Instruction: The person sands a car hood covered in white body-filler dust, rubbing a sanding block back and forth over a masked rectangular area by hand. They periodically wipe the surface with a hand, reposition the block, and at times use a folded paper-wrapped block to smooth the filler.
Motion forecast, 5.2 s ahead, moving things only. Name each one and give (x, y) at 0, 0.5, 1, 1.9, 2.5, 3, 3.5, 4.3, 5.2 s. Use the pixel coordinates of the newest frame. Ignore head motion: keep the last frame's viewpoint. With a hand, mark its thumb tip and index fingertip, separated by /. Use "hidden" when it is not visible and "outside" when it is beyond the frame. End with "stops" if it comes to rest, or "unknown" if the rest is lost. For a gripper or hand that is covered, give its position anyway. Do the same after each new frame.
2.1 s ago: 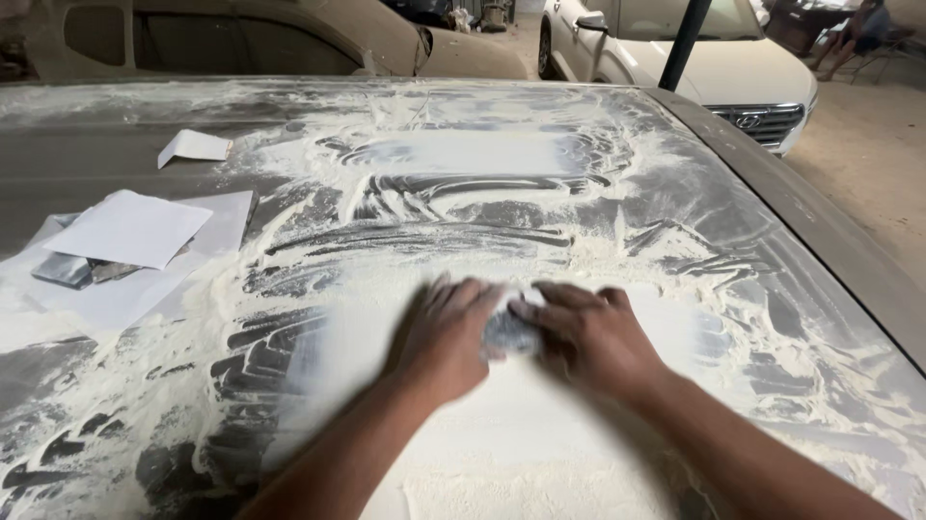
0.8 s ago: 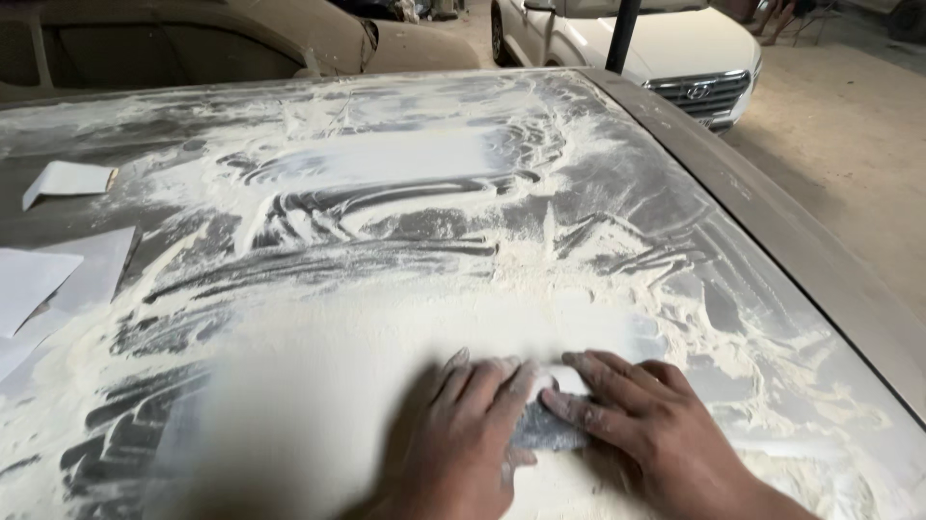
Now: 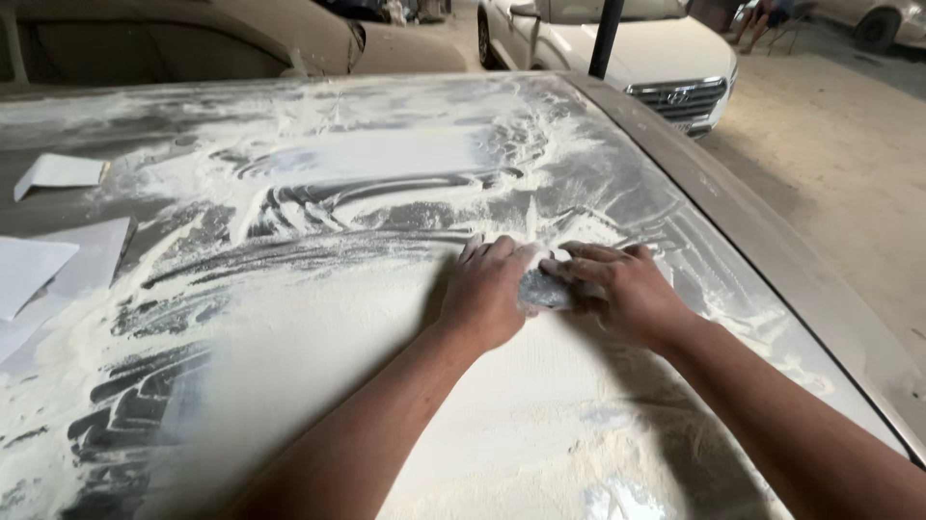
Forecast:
sandpaper-wrapped sanding block: (544, 283) (530, 331) (478, 341) (800, 368) (723, 346) (624, 359) (605, 353) (507, 342) (530, 389)
left hand: (539, 324)/(532, 257) (527, 374)/(521, 296) (467, 381)/(462, 306) (631, 349)/(567, 282) (351, 341)/(292, 296) (471, 477)/(405, 391) (570, 476)/(538, 405) (290, 327)/(268, 316) (294, 323)/(279, 313)
right hand: (566, 318)/(547, 264) (562, 363)/(533, 309) (512, 372)/(486, 324) (871, 396)/(839, 360) (783, 375)/(769, 345) (646, 401)/(655, 349) (584, 377)/(594, 327) (495, 377)/(504, 338) (499, 403)/(503, 370)

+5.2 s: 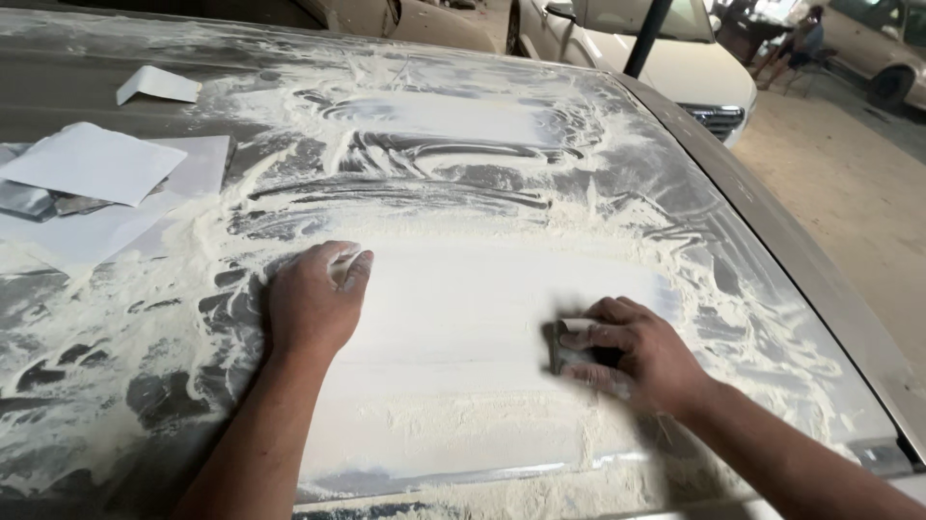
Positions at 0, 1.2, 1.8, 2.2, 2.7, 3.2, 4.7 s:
sandpaper-wrapped sanding block: (577, 347) (589, 303) (630, 335) (627, 315) (654, 336) (637, 329) (529, 306)
left hand: (371, 258)/(353, 248) (357, 256)/(347, 252) (364, 256)/(351, 251) (377, 263)/(362, 258) (376, 256)/(365, 255) (396, 268)/(385, 263) (398, 261)/(388, 260)
right hand: (550, 354)/(551, 329) (582, 336)/(585, 308) (607, 347)/(614, 320) (610, 341)/(621, 313) (635, 352)/(639, 319) (625, 355)/(634, 322) (515, 337)/(528, 305)

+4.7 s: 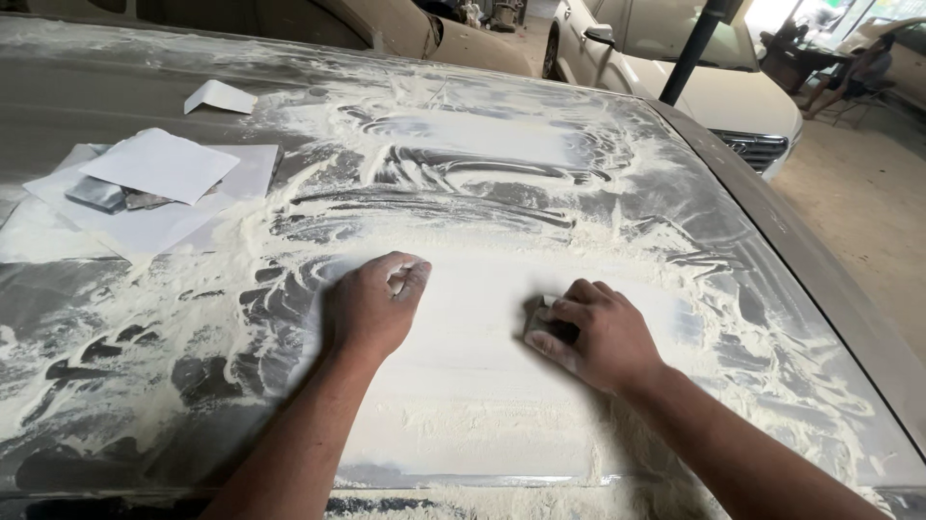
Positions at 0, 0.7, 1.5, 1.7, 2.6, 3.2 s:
sandpaper-wrapped sanding block: (550, 324) (501, 337) (442, 390) (422, 332) (353, 361) (401, 328)
left hand: (425, 271)/(417, 269) (427, 252)/(418, 251) (370, 220)/(366, 219) (344, 218)/(342, 219) (271, 207)/(292, 212) (369, 284)/(324, 243)
right hand: (534, 353)/(549, 322) (485, 365)/(487, 334) (413, 385)/(413, 348) (406, 362)/(420, 333) (326, 385)/(331, 348) (393, 338)/(408, 316)

